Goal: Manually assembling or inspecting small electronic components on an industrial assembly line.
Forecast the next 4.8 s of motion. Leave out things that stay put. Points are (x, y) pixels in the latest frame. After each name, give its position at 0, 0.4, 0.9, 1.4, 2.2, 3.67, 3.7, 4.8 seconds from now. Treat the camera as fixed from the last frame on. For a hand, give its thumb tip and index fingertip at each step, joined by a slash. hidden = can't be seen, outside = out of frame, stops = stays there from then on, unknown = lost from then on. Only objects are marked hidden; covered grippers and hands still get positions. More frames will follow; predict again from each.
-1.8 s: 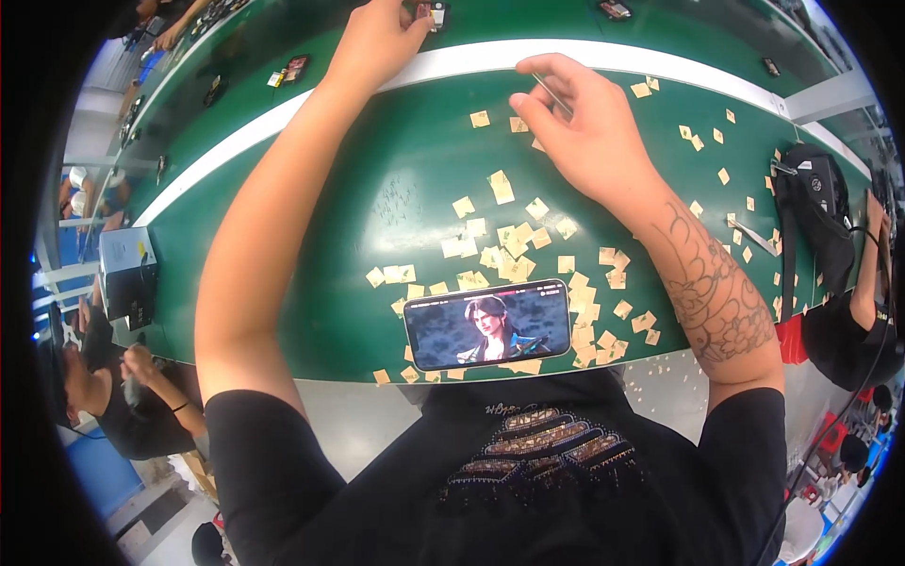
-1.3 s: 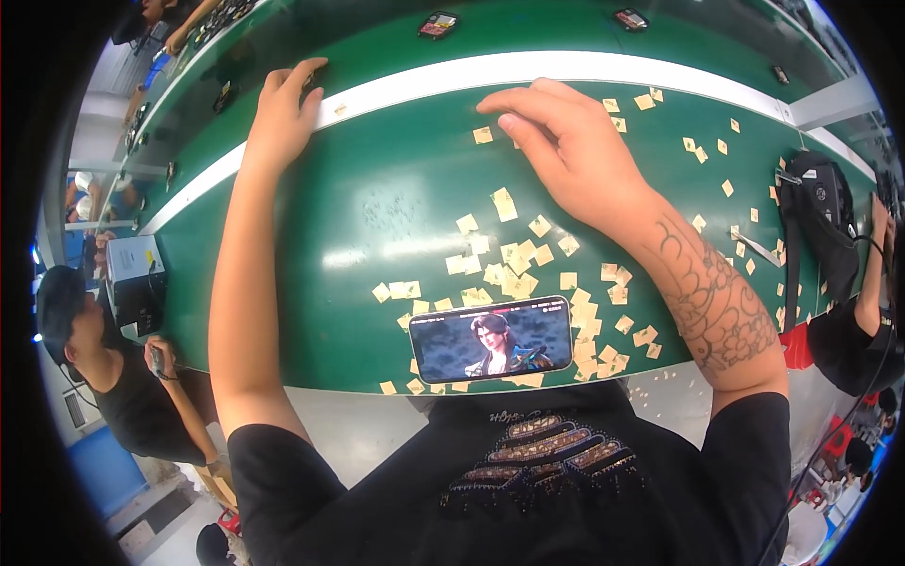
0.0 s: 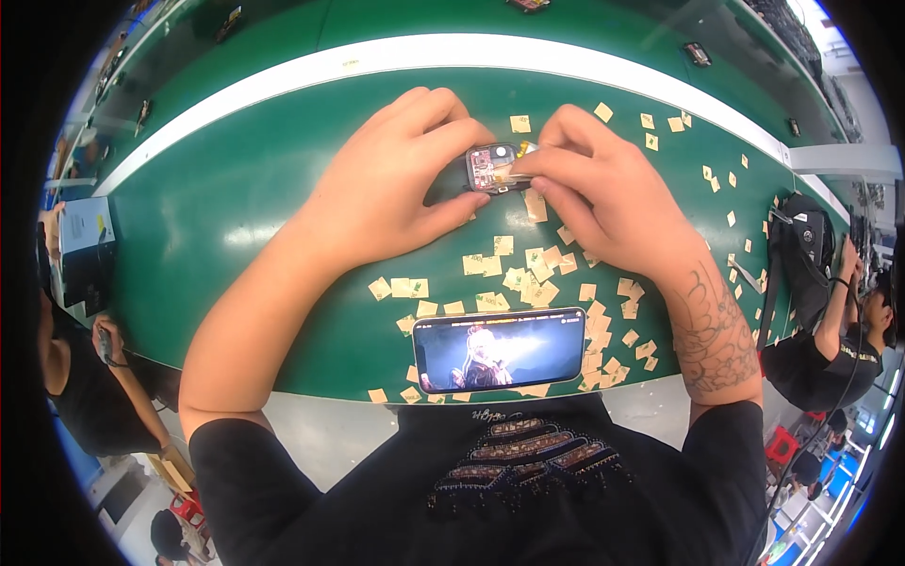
small black electronic module with red board: (493, 167) (494, 173) (490, 172) (497, 170) (502, 184) (502, 177) (503, 180) (480, 160)
metal tweezers: (520, 175) (510, 177) (547, 168) (576, 192) hidden hidden hidden (569, 203)
left hand: (461, 194)/(484, 145) (463, 201)/(483, 152) (464, 195)/(474, 149) (464, 196)/(494, 137) (474, 199)/(506, 150) (477, 201)/(504, 149) (478, 201)/(505, 150) (464, 177)/(479, 121)
right hand: (545, 183)/(522, 168) (545, 180)/(534, 168) (543, 173)/(535, 157) (556, 194)/(550, 190) (536, 186)/(535, 173) (543, 200)/(535, 182) (546, 203)/(536, 183) (543, 218)/(546, 204)

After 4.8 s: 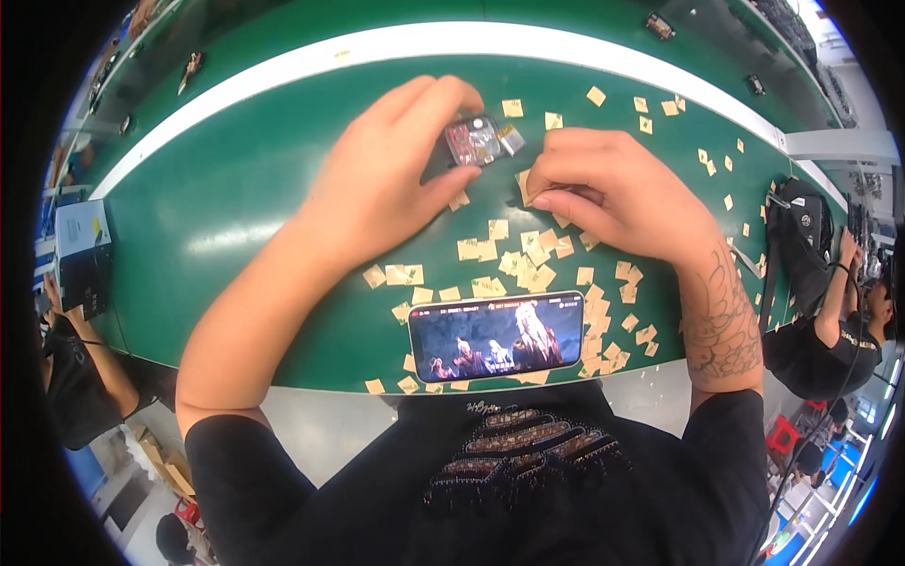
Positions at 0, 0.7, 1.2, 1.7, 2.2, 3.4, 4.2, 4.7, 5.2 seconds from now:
small black electronic module with red board: (474, 141) (486, 155) (500, 160) (492, 160) (491, 166) outside outside stops
small black electronic module with red board: (191, 67) (191, 67) (191, 67) (191, 67) (191, 67) (191, 67) (479, 137) (466, 165) (469, 169)
metal tweezers: (566, 188) (532, 155) (574, 151) (543, 151) (546, 159) (522, 108) (510, 122) (495, 165) (496, 168)
left hand: (459, 165)/(473, 108) (464, 188)/(483, 129) (467, 186)/(486, 161) (471, 187)/(490, 161) (471, 192)/(480, 149) outside (463, 158)/(484, 68) (462, 195)/(493, 103) (464, 196)/(495, 117)
right hand: (540, 204)/(543, 190) (530, 167)/(521, 140) (538, 161)/(531, 142) (522, 154)/(505, 136) (515, 165)/(502, 143) (522, 118)/(520, 104) (531, 129)/(510, 111) (535, 176)/(524, 162) (529, 178)/(524, 167)

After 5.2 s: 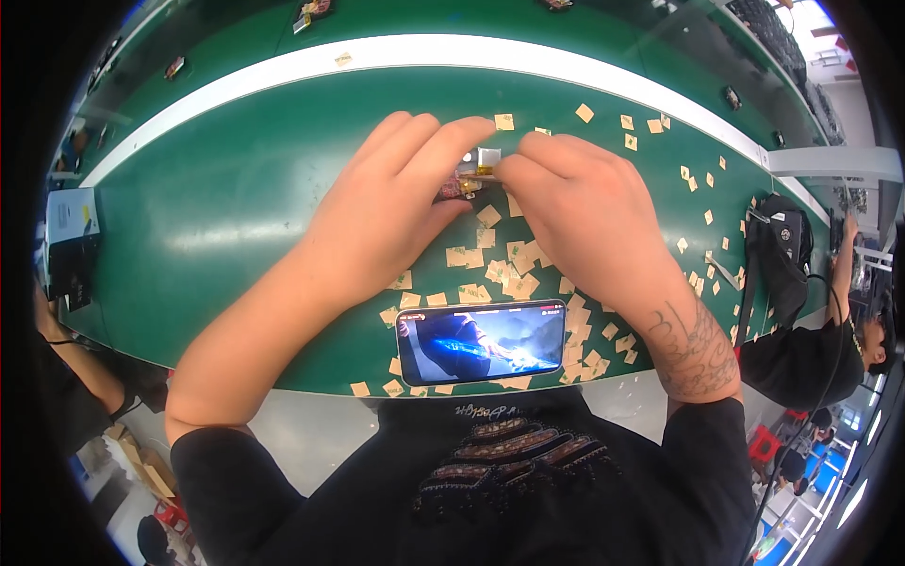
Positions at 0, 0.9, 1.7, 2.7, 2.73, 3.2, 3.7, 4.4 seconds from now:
small black electronic module with red board: (461, 177) (454, 173) (472, 186) (474, 197) (473, 195) (475, 196) (522, 168) (617, 16)
metal tweezers: (484, 177) (556, 184) (533, 174) (525, 184) (525, 183) (511, 175) hidden hidden
left hand: (451, 203)/(486, 128) (428, 205)/(461, 128) (441, 215)/(460, 186) (447, 224)/(464, 179) (447, 223)/(463, 177) (446, 216)/(458, 175) (477, 166)/(482, 132) (488, 12)/outside
right hand: (515, 188)/(511, 177) (532, 191)/(528, 188) (501, 187)/(496, 169) (497, 188)/(485, 166) (496, 189)/(485, 167) (487, 179)/(480, 166) (497, 155)/(492, 143) (564, 99)/(553, 90)

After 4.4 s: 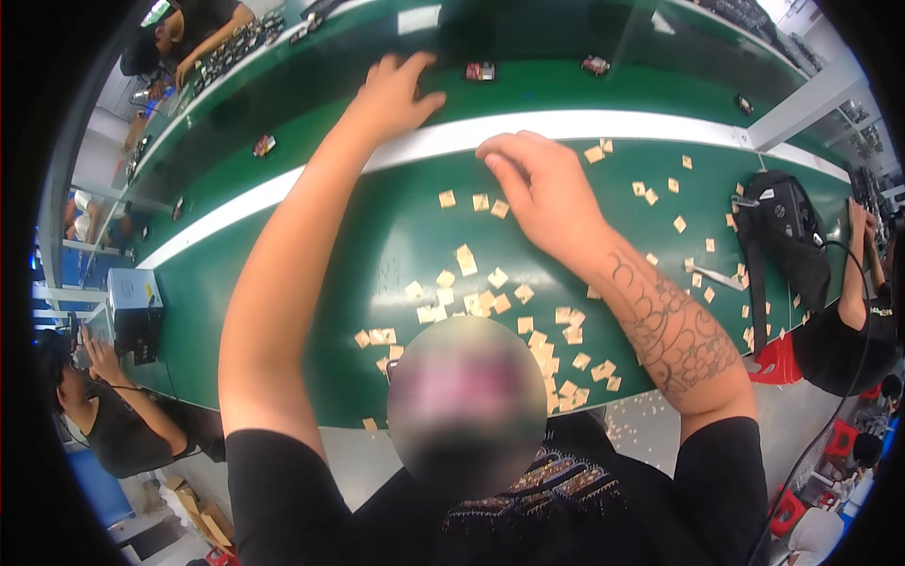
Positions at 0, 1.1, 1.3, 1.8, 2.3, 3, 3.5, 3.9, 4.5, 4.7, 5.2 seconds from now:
small black electronic module with red board: (263, 144) (428, 231) (430, 237) (430, 236) (428, 238) (426, 239) (431, 238) (426, 239) (422, 240) stops
metal tweezers: hidden (440, 234) (447, 229) (443, 227) (471, 229) (445, 238) (466, 232) (452, 235) (471, 231) (477, 230) (485, 236)
left hand: (437, 93)/(433, 59) (419, 261)/(427, 210) (425, 259)/(422, 214) (428, 259)/(424, 214) (428, 263)/(423, 219) (430, 264)/(423, 221) (426, 260)/(425, 217) (426, 262)/(421, 218) (425, 269)/(425, 220) (427, 272)/(424, 223) (426, 273)/(424, 238)
right hand: (494, 159)/(486, 154) (457, 238)/(441, 231) (470, 230)/(452, 220) (478, 236)/(465, 224) (473, 233)/(464, 222) (468, 234)/(458, 225) (471, 232)/(458, 222) (480, 226)/(462, 218) (488, 230)/(480, 208) (466, 236)/(451, 215) (482, 242)/(466, 231)

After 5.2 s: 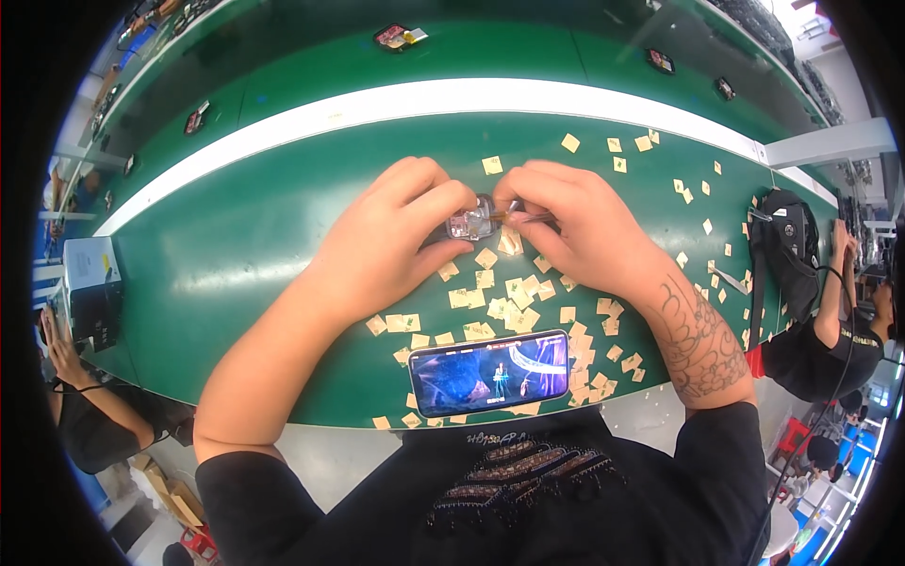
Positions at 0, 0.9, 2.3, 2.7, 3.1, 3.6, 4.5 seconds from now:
small black electronic module with red board: (471, 219) (479, 223) (468, 228) (483, 219) (489, 172) (508, 118) (538, 34)
small black electronic module with red board: (394, 37) (394, 37) (394, 37) (394, 37) (394, 37) (394, 37) (493, 195)
metal tweezers: (529, 214) (549, 191) (525, 218) (535, 194) hidden hidden (540, 185)
left hand: (453, 248)/(462, 209) (456, 247)/(470, 221) (468, 253)/(470, 210) (464, 245)/(471, 203) (448, 175)/(452, 145) (450, 25)/outside (475, 227)/(493, 172)
right hand: (522, 219)/(511, 206) (516, 212)/(507, 191) (495, 221)/(496, 212) (503, 204)/(501, 183) (497, 191)/(503, 170) (519, 145)/(510, 136) (548, 188)/(542, 176)

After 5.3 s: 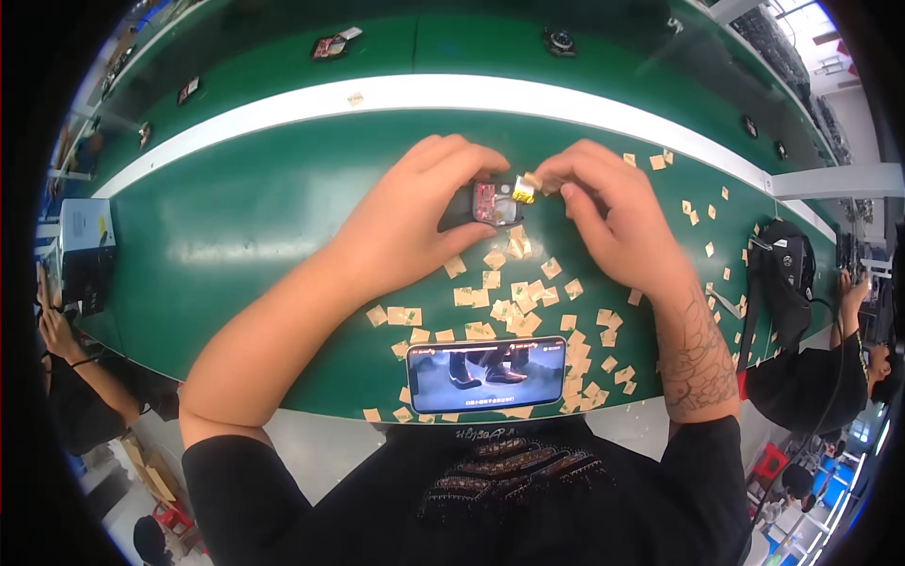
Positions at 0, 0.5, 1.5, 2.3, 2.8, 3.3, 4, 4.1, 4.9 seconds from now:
small black electronic module with red board: (493, 204) (494, 204) (492, 216) (491, 221) (489, 218) (486, 219) (504, 204) (504, 200) (435, 28)
metal tweezers: (554, 184) (556, 189) (547, 208) (545, 212) (543, 213) (540, 211) (578, 183) (578, 179) hidden
left hand: (477, 228)/(500, 172) (477, 229)/(494, 200) (476, 237)/(491, 207) (480, 243)/(492, 200) (477, 241)/(488, 197) (476, 244)/(486, 198) (498, 225)/(501, 185) (496, 218)/(497, 178) (462, 28)/outside
right hand: (558, 190)/(544, 182) (528, 191)/(532, 167) (521, 211)/(512, 192) (522, 218)/(516, 203) (524, 214)/(516, 203) (515, 216)/(506, 199) (514, 209)/(515, 192) (513, 207)/(514, 192) (555, 137)/(542, 130)

